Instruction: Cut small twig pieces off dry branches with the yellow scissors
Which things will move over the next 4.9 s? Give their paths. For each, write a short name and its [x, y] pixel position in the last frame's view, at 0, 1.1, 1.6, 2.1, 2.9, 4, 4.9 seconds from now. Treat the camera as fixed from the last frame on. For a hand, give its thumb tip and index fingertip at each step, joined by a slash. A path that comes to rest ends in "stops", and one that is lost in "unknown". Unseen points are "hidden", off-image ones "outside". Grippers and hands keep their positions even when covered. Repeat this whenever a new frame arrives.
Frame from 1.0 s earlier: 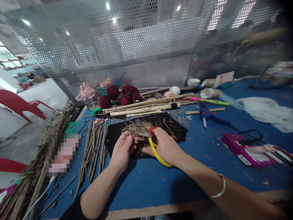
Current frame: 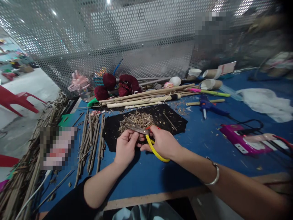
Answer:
right hand: [141, 148]/[150, 135] [143, 145]/[152, 133] [142, 146]/[150, 133] [142, 146]/[149, 133] [142, 141]/[150, 134] [142, 143]/[149, 133] [141, 140]/[150, 136]

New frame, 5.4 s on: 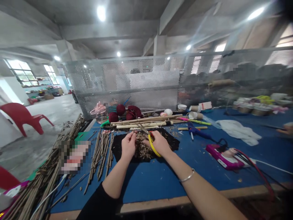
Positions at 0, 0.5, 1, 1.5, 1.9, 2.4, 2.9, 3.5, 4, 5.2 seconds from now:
yellow-handled scissors: [149, 134] [145, 138] [145, 139] [144, 139] [144, 140] [144, 139] [145, 139] [144, 139] [145, 139] [144, 141]
short dry twig: [136, 133] [140, 139] [140, 139] [139, 138] [136, 137] [138, 139] [141, 140] [139, 138] [137, 136] [139, 140]
left hand: [137, 133]/[137, 131] [141, 137]/[142, 138] [140, 137]/[142, 137] [139, 136]/[140, 136] [135, 136]/[136, 135] [139, 137]/[140, 137] [141, 138]/[142, 138] [139, 138]/[140, 134] [137, 136]/[136, 133] [139, 138]/[140, 138]
right hand: [145, 140]/[149, 136] [141, 148]/[146, 136] [140, 148]/[147, 140] [140, 145]/[147, 141] [140, 145]/[148, 142] [140, 147]/[147, 140] [139, 149]/[147, 139] [139, 147]/[147, 142] [141, 145]/[148, 141] [139, 148]/[146, 142]

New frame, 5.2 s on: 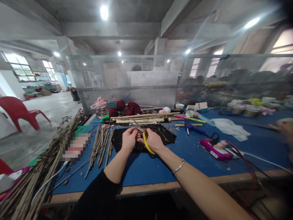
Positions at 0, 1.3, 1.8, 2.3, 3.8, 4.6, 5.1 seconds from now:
yellow-handled scissors: [143, 133] [143, 133] [144, 132] [147, 130] [152, 128] [154, 127] [145, 131]
short dry twig: [138, 131] [138, 132] [137, 130] [134, 126] [140, 130] [143, 129] [136, 126]
right hand: [138, 140]/[145, 134] [139, 140]/[146, 133] [140, 140]/[143, 133] [142, 135]/[146, 132] [144, 133]/[146, 133] [144, 129]/[146, 131] [140, 141]/[144, 132]

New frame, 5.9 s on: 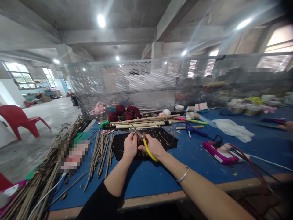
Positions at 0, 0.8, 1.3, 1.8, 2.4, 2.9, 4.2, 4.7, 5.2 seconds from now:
yellow-handled scissors: [144, 138] [144, 137] [145, 138] [144, 138] [144, 140] [148, 133] [152, 132] [150, 134] [149, 135]
short dry twig: [138, 136] [138, 135] [138, 135] [137, 136] [137, 135] [135, 133] [143, 138] [136, 129] [134, 132]
left hand: [137, 133]/[140, 136] [138, 133]/[139, 136] [138, 135]/[140, 137] [137, 134]/[138, 136] [135, 135]/[138, 135] [135, 134]/[136, 135] [144, 137]/[144, 136] [139, 131]/[140, 130] [137, 135]/[137, 133]
right hand: [138, 148]/[145, 140] [140, 146]/[146, 141] [140, 146]/[146, 141] [140, 147]/[145, 138] [138, 147]/[145, 143] [147, 139]/[152, 138] [145, 141]/[148, 137] [144, 140]/[148, 140] [144, 140]/[148, 141]

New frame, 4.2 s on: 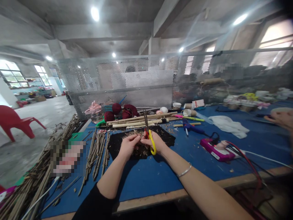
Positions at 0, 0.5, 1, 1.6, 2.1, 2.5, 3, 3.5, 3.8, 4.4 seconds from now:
yellow-handled scissors: [149, 131] [147, 134] [146, 135] [143, 138] [142, 139] [142, 139] [144, 136] [141, 138] stops
short dry twig: [140, 138] [133, 128] [130, 131] [136, 137] [136, 139] [135, 137] [135, 136] [136, 138] stops
left hand: [141, 136]/[141, 135] [135, 130]/[137, 130] [134, 135]/[134, 133] [136, 138]/[139, 137] [135, 138]/[138, 140] [134, 138]/[136, 143] [134, 137]/[136, 135] [137, 138]/[138, 135] [137, 139]/[138, 136] [136, 139]/[138, 141]
right hand: [141, 141]/[145, 136] [140, 140]/[145, 139] [141, 139]/[145, 141] [138, 150]/[141, 138] [138, 148]/[142, 140] [139, 144]/[145, 143] [140, 145]/[144, 138] [137, 147]/[142, 139] stops

